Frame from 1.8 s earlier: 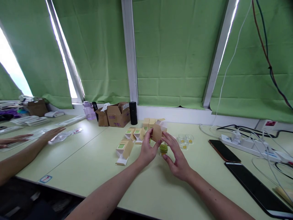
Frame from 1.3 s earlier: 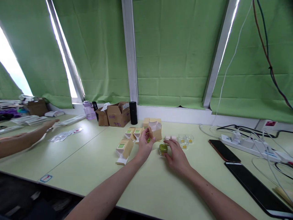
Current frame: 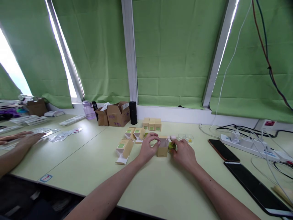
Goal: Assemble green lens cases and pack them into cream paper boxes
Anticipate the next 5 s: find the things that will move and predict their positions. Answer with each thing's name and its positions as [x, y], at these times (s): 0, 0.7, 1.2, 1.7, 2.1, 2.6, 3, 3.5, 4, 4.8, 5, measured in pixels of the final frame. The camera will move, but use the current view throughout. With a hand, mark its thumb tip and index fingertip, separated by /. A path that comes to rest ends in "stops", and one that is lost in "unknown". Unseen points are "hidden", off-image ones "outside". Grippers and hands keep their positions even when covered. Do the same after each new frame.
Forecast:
cream paper box: [163, 149] [162, 150] [165, 154] stops
green-lidded clear lens case: [172, 147] [175, 139] [168, 139] [168, 141] [166, 146] [165, 148] [165, 150] stops
left hand: [160, 142]/[160, 142] [159, 141]/[159, 134] [162, 144]/[163, 136] [158, 147]/[163, 137] [157, 148]/[162, 137] [157, 148]/[163, 137] [158, 148]/[163, 138] [158, 148]/[162, 138] [157, 148]/[163, 138] [160, 147]/[162, 138] [162, 146]/[162, 138]
right hand: [175, 150]/[173, 145] [176, 142]/[176, 136] [172, 143]/[171, 135] [171, 145]/[169, 138] [170, 149]/[168, 143] [169, 147]/[167, 148] [168, 147]/[166, 148] [168, 148]/[165, 150] [171, 144]/[167, 146] [176, 144]/[173, 139] [175, 144]/[172, 139]

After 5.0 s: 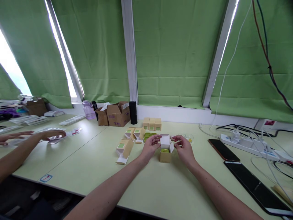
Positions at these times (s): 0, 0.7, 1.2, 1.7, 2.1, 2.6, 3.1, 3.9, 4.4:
left hand: [162, 146]/[162, 138] [165, 147]/[161, 139] [164, 147]/[161, 139] [164, 148]/[161, 139] [164, 148]/[161, 139] [164, 147]/[162, 141] [163, 147]/[163, 145] stops
right hand: [175, 144]/[173, 139] [174, 145]/[172, 139] [172, 147]/[171, 139] [168, 146]/[169, 140] [168, 147]/[169, 140] [168, 147]/[169, 140] [170, 146]/[169, 141] [169, 150]/[169, 150] [170, 152]/[169, 152]

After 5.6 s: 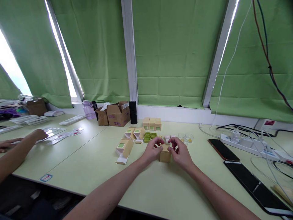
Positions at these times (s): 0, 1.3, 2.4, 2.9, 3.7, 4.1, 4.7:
cream paper box: [165, 154] [165, 151] [166, 150] [166, 149] [168, 126] [165, 126] [165, 125]
left hand: [164, 148]/[164, 144] [160, 143]/[161, 140] [156, 144]/[159, 142] [156, 146]/[159, 142] [156, 147]/[161, 145] stops
right hand: [170, 148]/[169, 144] [171, 153]/[167, 140] [176, 157]/[171, 147] [169, 157]/[168, 144] [170, 128]/[171, 121] [170, 128]/[169, 126] [167, 130]/[165, 126]

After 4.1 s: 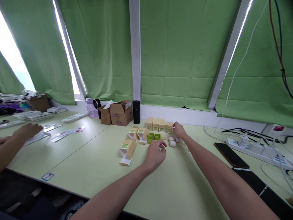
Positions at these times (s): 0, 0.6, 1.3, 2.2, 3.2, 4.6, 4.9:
green lens case lid: [150, 141] [150, 141] [150, 141] hidden [152, 142] [172, 141] [172, 140]
left hand: [162, 149]/[166, 148] [162, 150]/[167, 148] [163, 151]/[168, 150] [159, 144]/[163, 143] [147, 143]/[150, 144] [168, 145]/[170, 138] [167, 141]/[167, 137]
right hand: [174, 130]/[173, 127] [171, 131]/[169, 127] [168, 130]/[169, 127] [172, 153]/[168, 149] [170, 154]/[168, 156] [174, 145]/[176, 136] [173, 146]/[175, 135]

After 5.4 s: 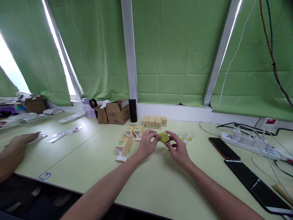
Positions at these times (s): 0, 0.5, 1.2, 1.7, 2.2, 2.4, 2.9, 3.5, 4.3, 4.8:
green lens case lid: [164, 137] [165, 138] [163, 137] [157, 132] [157, 132] [156, 132] [158, 133] [160, 137] [162, 138] [162, 139]
small pale yellow insert: hidden hidden hidden hidden hidden hidden [163, 147] [166, 140] stops
left hand: [160, 135]/[160, 139] [159, 141]/[161, 135] [161, 141]/[163, 133] [158, 138]/[154, 128] [159, 138]/[155, 128] [158, 138]/[154, 128] [159, 140]/[157, 130] [161, 142]/[159, 132] [162, 144]/[161, 134] [162, 145]/[162, 135]
right hand: [166, 142]/[165, 132] [166, 142]/[167, 136] [168, 139]/[167, 135] [169, 146]/[160, 142] [164, 145]/[159, 143] [164, 148]/[161, 148] [167, 147]/[161, 145] [169, 137]/[167, 139] [169, 138]/[169, 137] [168, 140]/[168, 137]

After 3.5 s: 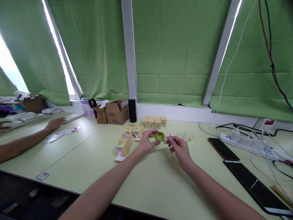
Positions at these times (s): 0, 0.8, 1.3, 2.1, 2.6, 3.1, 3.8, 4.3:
green lens case lid: [160, 137] [161, 138] [162, 139] [163, 142] [163, 142] [163, 143] [163, 143] [164, 140]
left hand: [160, 143]/[158, 132] [161, 144]/[160, 134] [161, 145]/[162, 135] [165, 148]/[165, 137] [165, 149]/[166, 138] [166, 151]/[166, 138] [165, 151]/[166, 139] [164, 147]/[163, 136]
right hand: [168, 137]/[166, 139] [168, 139]/[168, 137] [167, 140]/[167, 137] [169, 142]/[165, 140] [169, 142]/[165, 141] [169, 142]/[165, 143] [168, 143]/[164, 143] [168, 147]/[164, 135]

